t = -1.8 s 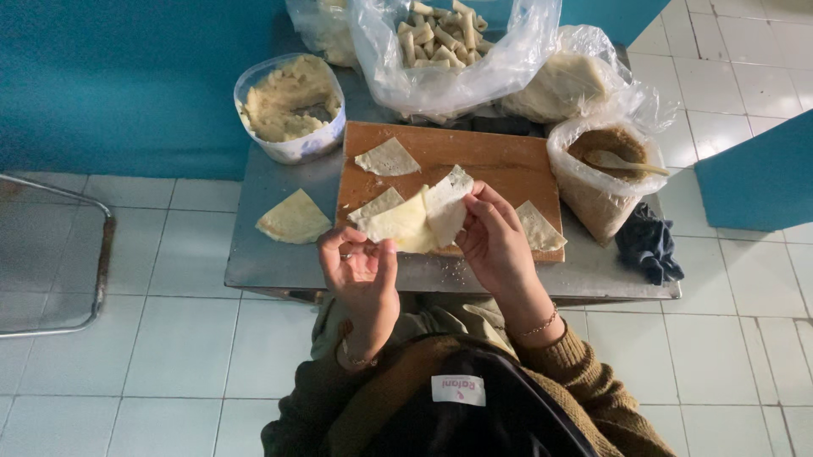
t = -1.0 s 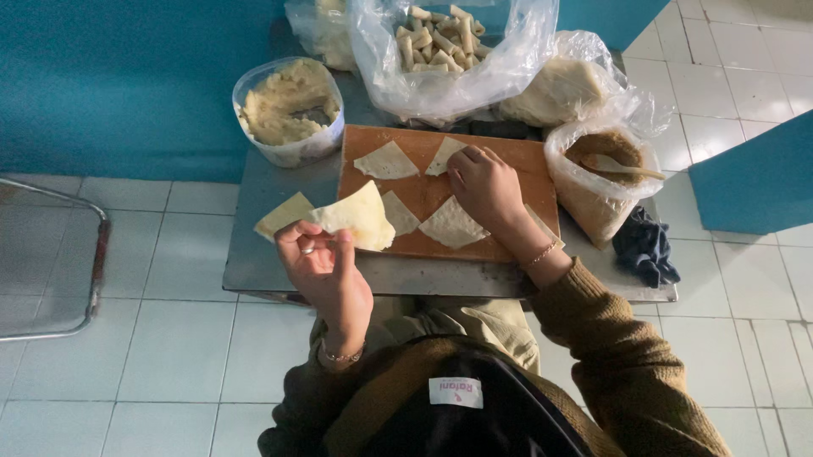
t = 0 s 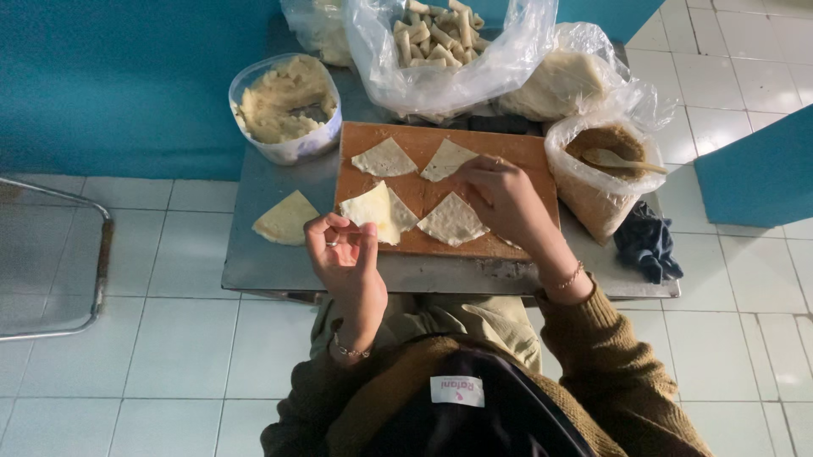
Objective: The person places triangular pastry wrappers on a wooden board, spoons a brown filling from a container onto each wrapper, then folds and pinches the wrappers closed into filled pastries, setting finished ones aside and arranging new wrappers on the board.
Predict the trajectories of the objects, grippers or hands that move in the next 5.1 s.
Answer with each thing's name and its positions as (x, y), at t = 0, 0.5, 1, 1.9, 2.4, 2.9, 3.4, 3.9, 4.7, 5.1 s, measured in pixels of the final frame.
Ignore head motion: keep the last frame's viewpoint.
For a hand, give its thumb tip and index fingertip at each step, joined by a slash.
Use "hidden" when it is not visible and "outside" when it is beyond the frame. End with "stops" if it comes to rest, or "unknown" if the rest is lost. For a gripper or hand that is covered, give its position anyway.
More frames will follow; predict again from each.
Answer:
triangular pastry wrapper: hidden hidden hidden (435, 231) (430, 238) (441, 234) (462, 215) (501, 160) (510, 173) (513, 168)
small stack of pastry wrappers: (372, 212) (405, 222) (420, 215) (423, 233) (419, 244) (408, 248) (402, 241) (360, 226) (325, 214) (286, 200)
left hand: (374, 228)/(346, 221) (419, 246)/(385, 214) (426, 245)/(399, 214) (422, 245)/(398, 220) (429, 246)/(400, 212) (389, 235)/(368, 215) (376, 238)/(349, 227) (346, 222)/(317, 209) (311, 212)/(278, 201) (280, 206)/(257, 195)
right hand: (458, 188)/(448, 179) (430, 250)/(431, 233) (442, 238)/(434, 230) (455, 229)/(449, 226) (448, 238)/(443, 238) (470, 223)/(466, 223) (502, 208)/(481, 197) (518, 171)/(520, 162) (538, 185)/(532, 179) (549, 179)/(539, 172)

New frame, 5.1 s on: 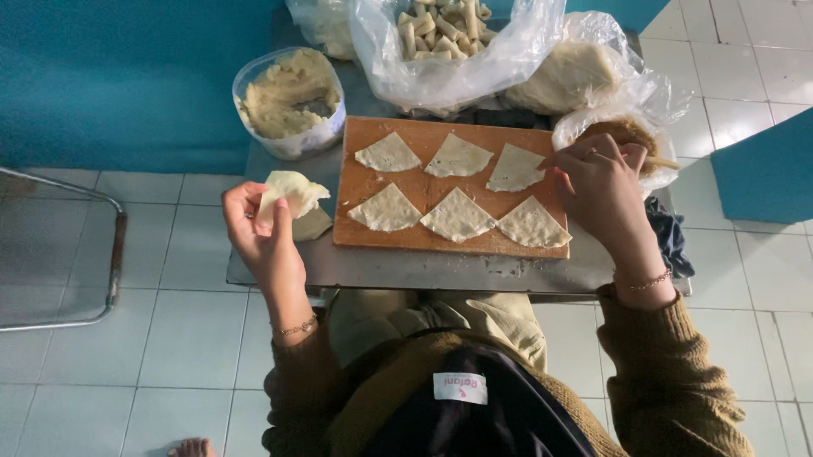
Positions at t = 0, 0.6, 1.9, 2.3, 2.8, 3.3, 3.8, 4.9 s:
small stack of pastry wrappers: (291, 196) (301, 212) stops
left hand: (285, 202)/(263, 190) (278, 209)/(267, 199) (327, 162)/(257, 105) (329, 158)/(264, 115) (332, 158)/(273, 113) (333, 157)/(260, 105) (320, 152)/(201, 45) (401, 251)/(399, 221)
right hand: (557, 175)/(547, 167) (481, 168)/(467, 161) (345, 112)/(335, 98) (346, 131)/(327, 105) (346, 132)/(332, 91) (338, 122)/(333, 92) (416, 165)/(415, 144) (430, 207)/(410, 179)

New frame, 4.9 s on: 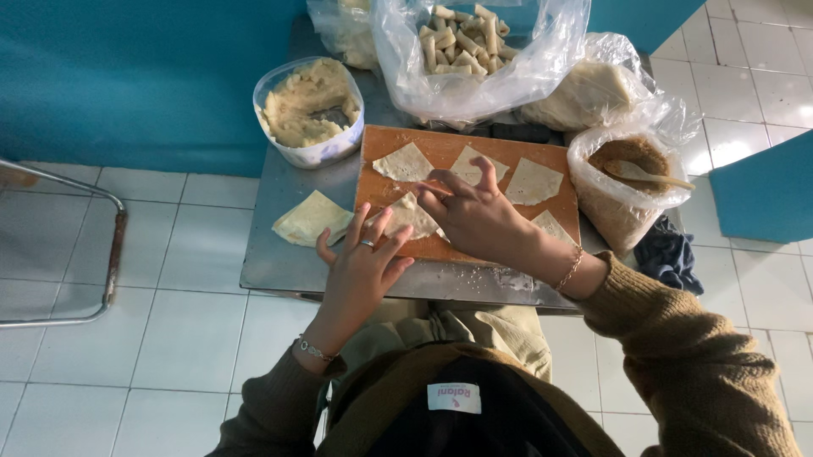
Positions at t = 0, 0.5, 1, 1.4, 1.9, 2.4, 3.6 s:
left hand: (409, 260)/(408, 230) (412, 263)/(408, 233) (413, 262)/(407, 230) (475, 285)/(477, 246) (469, 281)/(477, 247) (468, 283)/(474, 249) (522, 301)/(530, 259)
right hand: (440, 217)/(420, 189) (430, 242)/(415, 224) (484, 209)/(453, 188) (506, 237)/(487, 211) (503, 241)/(492, 230) (484, 250)/(485, 237) (558, 258)/(548, 226)

